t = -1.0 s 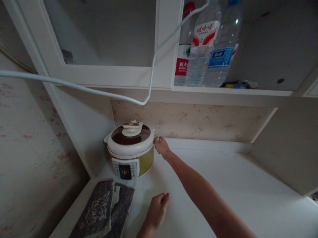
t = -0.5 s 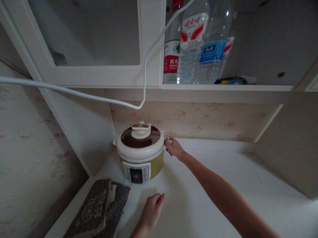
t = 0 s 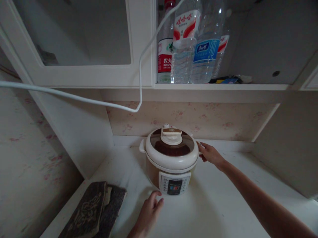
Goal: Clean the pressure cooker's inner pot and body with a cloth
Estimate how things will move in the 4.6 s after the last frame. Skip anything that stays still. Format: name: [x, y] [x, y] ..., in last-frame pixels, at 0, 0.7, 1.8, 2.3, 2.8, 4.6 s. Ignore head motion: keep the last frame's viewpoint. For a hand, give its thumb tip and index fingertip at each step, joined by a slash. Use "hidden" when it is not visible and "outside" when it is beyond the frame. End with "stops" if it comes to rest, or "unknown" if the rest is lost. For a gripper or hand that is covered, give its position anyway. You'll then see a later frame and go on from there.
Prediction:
gold and white pressure cooker body: [170, 173] [182, 168] stops
white and brown cooker lid: [172, 146] [183, 146] [186, 138] [219, 151] [255, 166] [248, 186]
left hand: [163, 198]/[162, 197] [178, 207]/[173, 184] [174, 196]/[167, 180] [173, 196]/[168, 179] [175, 197]/[170, 180] [165, 145]/[164, 148]
right hand: [196, 142]/[194, 146] [190, 137]/[187, 128] [182, 123]/[184, 121] unknown

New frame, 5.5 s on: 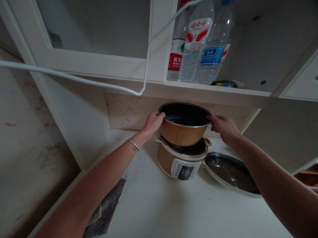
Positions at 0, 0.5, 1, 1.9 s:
black and copper inner pot: [185, 123] [120, 134] [122, 155] [123, 154]
gray patterned cloth: [105, 210] [105, 210] [105, 210] [90, 198]
left hand: [164, 115]/[163, 119] [107, 128]/[107, 129] [114, 151]/[115, 152] [110, 154]/[110, 155]

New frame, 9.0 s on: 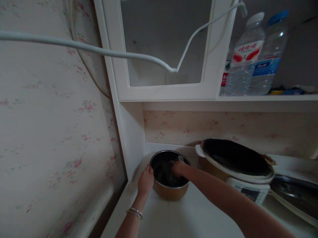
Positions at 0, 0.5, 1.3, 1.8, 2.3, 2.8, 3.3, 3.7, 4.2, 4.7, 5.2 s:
black and copper inner pot: [170, 174] [172, 174] [171, 174] [175, 174] [176, 171] [179, 170] stops
gray patterned cloth: hidden [160, 167] [234, 190] [197, 202] [197, 200] [197, 199] stops
left hand: [150, 168]/[152, 166] [150, 167]/[150, 164] [154, 175]/[155, 173] [169, 183]/[164, 184] [163, 176]/[163, 170] [176, 183]/[174, 183] [162, 173]/[164, 171] [176, 182]/[176, 179] [165, 174]/[165, 173] [167, 173]/[169, 170] [169, 181]/[172, 184]

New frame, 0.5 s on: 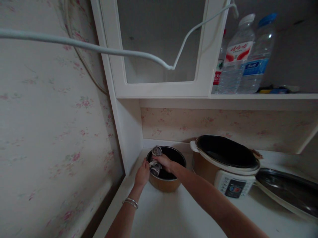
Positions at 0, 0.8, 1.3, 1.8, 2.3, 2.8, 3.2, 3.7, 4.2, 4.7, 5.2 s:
black and copper inner pot: [167, 168] [167, 167] [170, 167] [171, 165] [174, 163] [173, 163] [176, 163] [174, 163] stops
gray patterned cloth: [157, 161] [223, 180] [190, 192] [189, 190] stops
left hand: [147, 161]/[147, 158] [150, 169]/[152, 166] [164, 175]/[160, 176] [159, 169]/[159, 164] [171, 175]/[169, 176] [158, 166]/[160, 165] [170, 174]/[171, 171] [161, 168]/[161, 166] [163, 166]/[165, 163] [165, 174]/[167, 176] [157, 168]/[159, 165]
right hand: [152, 156]/[151, 158] [223, 186]/[226, 180] [187, 206]/[189, 184] [185, 203]/[190, 183] [186, 202]/[189, 182] [186, 202]/[189, 182] [188, 205]/[191, 182] [187, 203]/[190, 183] [186, 202]/[190, 182] [187, 203]/[190, 182] [185, 201]/[190, 182]

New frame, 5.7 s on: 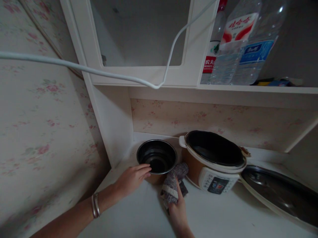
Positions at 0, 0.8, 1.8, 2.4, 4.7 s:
left hand: [148, 173]/[152, 168] [144, 162]/[147, 159] [141, 162]/[143, 158] [150, 169]/[149, 168] [147, 160]/[147, 158]

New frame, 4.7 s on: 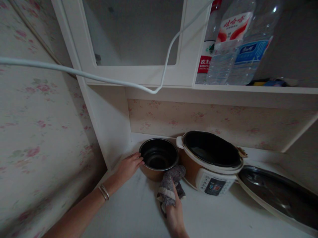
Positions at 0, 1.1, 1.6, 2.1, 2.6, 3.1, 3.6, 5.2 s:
black and copper inner pot: [158, 158] [157, 158] [158, 157] [157, 159] [158, 159] [158, 159] [158, 159] [166, 161]
gray patterned cloth: [171, 186] [170, 186] [171, 185] [171, 186] [171, 186] [171, 186] [171, 186] [195, 202]
left hand: [143, 162]/[144, 159] [148, 174]/[153, 166] [145, 167]/[148, 164] [140, 160]/[142, 155] [150, 171]/[152, 168] [141, 162]/[143, 159] [144, 162]/[146, 158] [204, 214]/[197, 198]

